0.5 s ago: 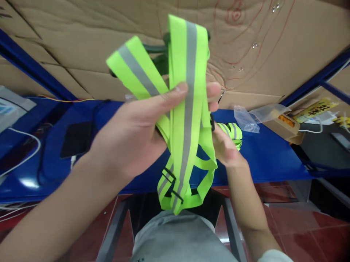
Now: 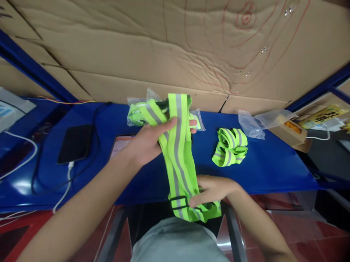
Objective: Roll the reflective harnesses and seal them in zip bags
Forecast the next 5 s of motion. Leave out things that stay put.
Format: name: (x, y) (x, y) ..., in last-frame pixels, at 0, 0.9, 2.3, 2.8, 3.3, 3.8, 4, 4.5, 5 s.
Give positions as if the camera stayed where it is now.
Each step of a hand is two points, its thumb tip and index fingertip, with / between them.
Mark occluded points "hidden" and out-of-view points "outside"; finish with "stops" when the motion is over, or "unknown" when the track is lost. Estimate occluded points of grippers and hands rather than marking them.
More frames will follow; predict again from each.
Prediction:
neon green reflective harness: (179, 156) (188, 167) (186, 160) (183, 160) (183, 163) (189, 155) (189, 154) (187, 159) (185, 153)
left hand: (180, 117)/(188, 119) (203, 161)/(205, 160) (184, 131)/(188, 133) (194, 141)/(197, 136) (198, 155)/(198, 150) (196, 146)/(203, 148) (187, 135)/(204, 146) (193, 139)/(200, 142) (183, 130)/(199, 145)
right hand: (188, 204)/(173, 185) (192, 139)/(203, 147) (190, 136)/(190, 132) (189, 137)/(187, 142) (192, 144)/(192, 143) (195, 138)/(196, 132) (199, 135)/(194, 131) (194, 143)/(191, 129) (199, 144)/(184, 133)

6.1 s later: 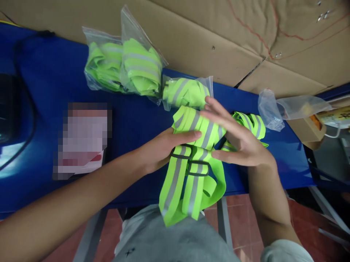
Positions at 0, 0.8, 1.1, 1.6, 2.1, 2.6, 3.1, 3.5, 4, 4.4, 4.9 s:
neon green reflective harness: (194, 156) (203, 139) (204, 135) (192, 138) (197, 145) (201, 132) (184, 125) (202, 132) (194, 128) (197, 133) (199, 141)
left hand: (207, 133)/(210, 132) (210, 158)/(209, 139) (213, 157)/(214, 146) (199, 124)/(204, 128) (211, 161)/(201, 115) (211, 139)/(215, 142) (199, 118)/(208, 119) (209, 150)/(210, 130) (208, 133)/(205, 118) (209, 147)/(209, 132) (197, 119)/(208, 127)
right hand: (207, 152)/(198, 119) (209, 124)/(212, 109) (208, 131)/(219, 108) (212, 139)/(199, 124) (211, 150)/(202, 127) (204, 131)/(211, 115) (199, 150)/(185, 133) (202, 141)/(198, 116) (196, 133)/(198, 117) (197, 143)/(198, 101) (202, 139)/(200, 128)

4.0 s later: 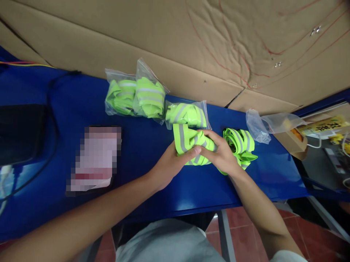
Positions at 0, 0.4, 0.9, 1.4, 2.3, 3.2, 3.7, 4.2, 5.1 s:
neon green reflective harness: (192, 144) (195, 148) (197, 155) (197, 156) (179, 130) (189, 138) (183, 132) (189, 135) (200, 147)
clear zip bag: (257, 126) (257, 126) (257, 126) (257, 126) (218, 117) (220, 122) (216, 131) (212, 135) (207, 136)
left hand: (204, 148)/(201, 135) (206, 159)/(205, 147) (195, 137)/(204, 143) (205, 158)/(203, 150) (180, 128)/(180, 115) (194, 139)/(193, 126) (187, 129)/(185, 121) (197, 140)/(186, 127) (190, 156)/(201, 140)
right hand: (194, 148)/(195, 135) (195, 156)/(195, 123) (199, 153)/(198, 144) (203, 161)/(200, 140) (215, 140)/(208, 137) (212, 144)/(212, 147) (195, 153)/(193, 154) (196, 155)/(195, 157) (202, 155)/(208, 143)

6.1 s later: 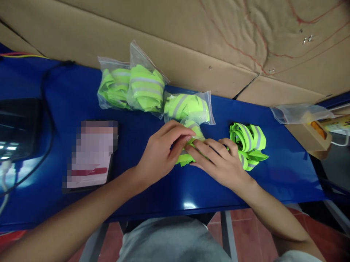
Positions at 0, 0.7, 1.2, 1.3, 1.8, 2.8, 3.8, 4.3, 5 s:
neon green reflective harness: (190, 142) (195, 151) (197, 161) (197, 170) (186, 172) (180, 164) (178, 181) (175, 184) (181, 176)
clear zip bag: (191, 133) (184, 153) (184, 168) (180, 179) (175, 181) (175, 167) (176, 179) (175, 181) (179, 174)
left hand: (187, 137)/(195, 136) (199, 186)/(203, 124) (208, 175)/(206, 154) (205, 185)/(202, 168) (206, 162)/(194, 162) (201, 145)/(198, 138) (196, 135)/(193, 140) (193, 132)/(191, 138) (198, 139)/(198, 147)
right hand: (194, 159)/(186, 148) (205, 165)/(208, 142) (205, 167)/(208, 154) (200, 168)/(205, 157) (197, 154)/(195, 150) (208, 170)/(197, 145) (205, 174)/(196, 157) (201, 179)/(195, 175) (206, 158)/(206, 160)

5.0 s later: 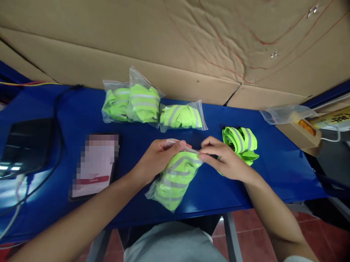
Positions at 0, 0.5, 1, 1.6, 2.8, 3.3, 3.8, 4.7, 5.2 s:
neon green reflective harness: (176, 178) (180, 178) (177, 179) (178, 182) (178, 179) (181, 180) (183, 183) stops
clear zip bag: (174, 176) (178, 175) (175, 176) (177, 179) (177, 176) (179, 177) (181, 180) stops
left hand: (189, 143)/(191, 150) (193, 149)/(192, 152) (191, 147)/(190, 154) (193, 155)/(193, 158) (189, 141)/(192, 149) (188, 141)/(192, 148) (188, 143)/(193, 148) (190, 145)/(195, 148) (187, 141)/(195, 143)
right hand: (198, 160)/(199, 162) (200, 154)/(202, 158) (197, 159)/(201, 159) (195, 157)/(200, 160) (201, 156)/(201, 155) (203, 156)/(201, 155) (202, 156)/(201, 155) (196, 155)/(196, 156) (194, 156)/(197, 156)

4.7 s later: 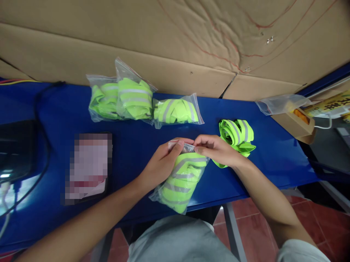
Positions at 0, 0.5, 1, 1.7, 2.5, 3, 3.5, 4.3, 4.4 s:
neon green reflective harness: (182, 180) (182, 181) (183, 182) (184, 182) (180, 176) (226, 110) (218, 109) stops
clear zip bag: (180, 178) (180, 178) (181, 180) (182, 179) (178, 173) (227, 108) (219, 108) stops
neon green reflective harness: (236, 139) (236, 139) (236, 139) (236, 139) (236, 139) (236, 139) (236, 139) (222, 168) (212, 180)
left hand: (187, 140)/(192, 143) (184, 136)/(192, 137) (193, 145)/(192, 138) (188, 143)/(185, 148) (181, 136)/(182, 142) (171, 136)/(184, 132) (183, 141)/(189, 140) (196, 161)/(199, 153) (202, 177)/(209, 158)
right hand: (193, 150)/(194, 151) (191, 151)/(194, 151) (190, 150)/(196, 152) (191, 150)/(195, 151) (190, 146)/(193, 149) (250, 93)/(246, 108) (268, 102)/(270, 97) (229, 144)/(235, 132) (216, 151)/(224, 135)

